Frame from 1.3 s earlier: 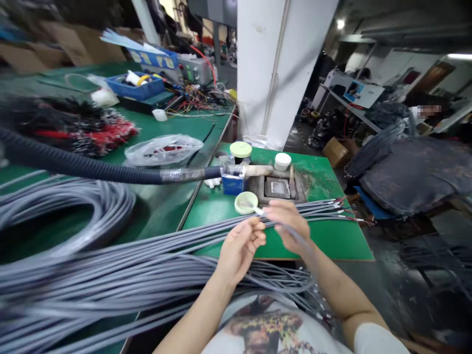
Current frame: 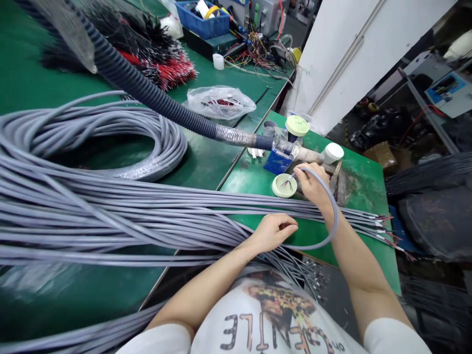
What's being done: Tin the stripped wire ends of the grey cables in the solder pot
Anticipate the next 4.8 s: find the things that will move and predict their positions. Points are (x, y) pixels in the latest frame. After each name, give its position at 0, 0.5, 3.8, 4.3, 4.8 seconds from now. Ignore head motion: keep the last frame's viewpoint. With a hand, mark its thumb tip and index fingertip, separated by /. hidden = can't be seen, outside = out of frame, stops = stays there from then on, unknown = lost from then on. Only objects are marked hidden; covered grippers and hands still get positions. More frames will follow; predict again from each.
grey cable with stripped wire ends: (336, 212) (346, 208) hidden hidden hidden
right hand: (296, 169)/(294, 172) (313, 168)/(309, 169) unknown

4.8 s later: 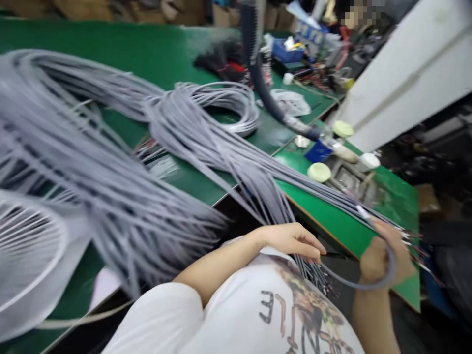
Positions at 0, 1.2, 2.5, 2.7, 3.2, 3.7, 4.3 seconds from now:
grey cable with stripped wire ends: hidden (344, 244) (397, 245) (352, 222) (353, 226) (353, 226) (357, 222)
left hand: (322, 253)/(328, 254) (347, 212)/(340, 227) (351, 238)/(352, 234) (360, 209)/(359, 209) (354, 205)/(350, 202) (352, 194)/(342, 196) (354, 198)/(347, 200)

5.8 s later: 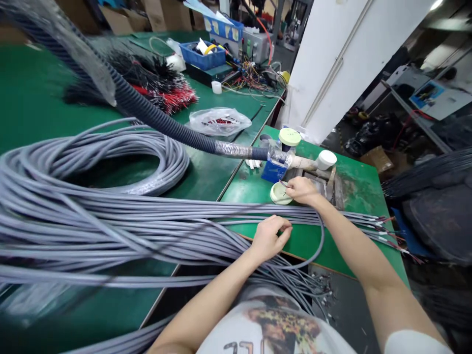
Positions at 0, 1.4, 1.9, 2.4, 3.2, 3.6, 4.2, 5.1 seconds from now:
grey cable with stripped wire ends: (322, 234) (333, 224) (344, 232) (341, 240) (324, 231) (334, 227) (334, 226) (327, 254)
right hand: (290, 191)/(290, 193) (322, 185)/(323, 189) (326, 191)/(334, 200) (322, 194)/(331, 205) (296, 187)/(298, 192) (325, 185)/(326, 190) (324, 187)/(326, 192) (311, 232)/(301, 219)

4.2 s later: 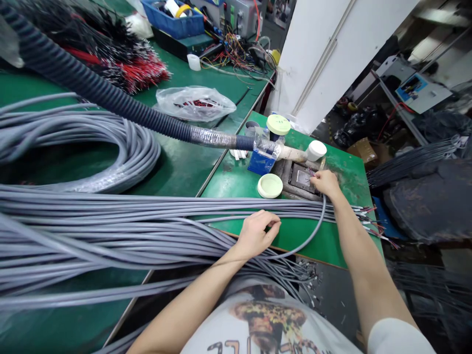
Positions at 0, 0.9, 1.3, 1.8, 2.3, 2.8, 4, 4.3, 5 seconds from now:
grey cable with stripped wire ends: (322, 218) (315, 252) (306, 256) (306, 271) (294, 280) (294, 288) (294, 273) (289, 271) (286, 268)
left hand: (277, 224)/(280, 225) (286, 223)/(289, 222) (292, 225)/(295, 212) (302, 248)/(304, 252) (295, 253)/(301, 256) (299, 265)/(300, 270) (287, 244)/(290, 241) (277, 235)/(283, 235) (272, 228)/(279, 227)
right hand: (314, 179)/(315, 184) (300, 230)/(290, 215) (300, 236)/(297, 209) (299, 230)/(301, 231) (307, 228)/(302, 224) (301, 230)/(310, 239) (285, 221)/(282, 228) (288, 223)/(284, 224) (289, 238)/(282, 236)

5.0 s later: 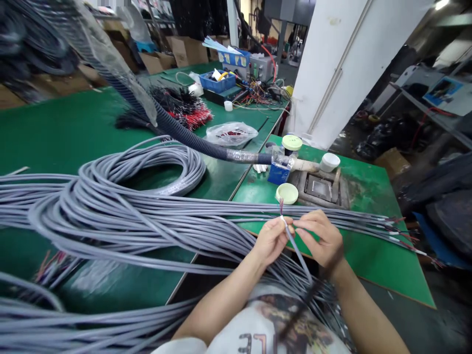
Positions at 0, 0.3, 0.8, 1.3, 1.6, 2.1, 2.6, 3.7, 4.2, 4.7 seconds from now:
grey cable with stripped wire ends: (299, 255) (308, 250) (308, 251) (300, 249) (296, 249) (300, 254) (299, 252) (285, 250) (291, 255) (285, 260)
left hand: (286, 221)/(292, 223) (294, 228)/(298, 226) (294, 227)/(296, 230) (282, 215)/(287, 215) (278, 214)/(286, 213) (288, 225)/(294, 229) (288, 226)/(294, 229) (276, 207)/(277, 214) (287, 214)/(283, 218) (288, 212)/(289, 219)
right hand: (301, 230)/(293, 226) (298, 214)/(297, 217) (291, 216)/(290, 220) (303, 227)/(291, 220) (295, 233)/(282, 227) (287, 214)/(281, 212) (282, 209)/(284, 212) (285, 210)/(284, 215) (287, 203)/(286, 204) (298, 203)/(300, 209)

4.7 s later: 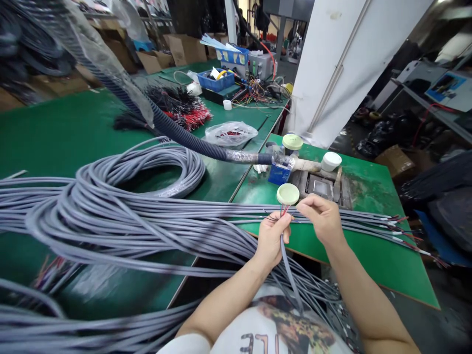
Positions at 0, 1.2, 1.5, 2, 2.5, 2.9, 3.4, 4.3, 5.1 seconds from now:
grey cable with stripped wire ends: (287, 264) (285, 262) (286, 261) (291, 252) (353, 212) (338, 200) (334, 198) (361, 190) (349, 186)
left hand: (289, 214)/(290, 221) (287, 214)/(288, 221) (288, 213)/(288, 222) (279, 210)/(287, 215) (300, 273)/(310, 271) (325, 294)/(335, 291) (321, 268)/(324, 267) (318, 265)/(327, 267) (319, 264)/(324, 266)
right hand: (300, 205)/(301, 211) (305, 211)/(304, 211) (294, 219)/(290, 213) (301, 222)/(291, 214) (314, 186)/(308, 182) (303, 173)/(300, 175) (300, 173)/(296, 175) (335, 167)/(330, 170) (338, 173)/(335, 174)

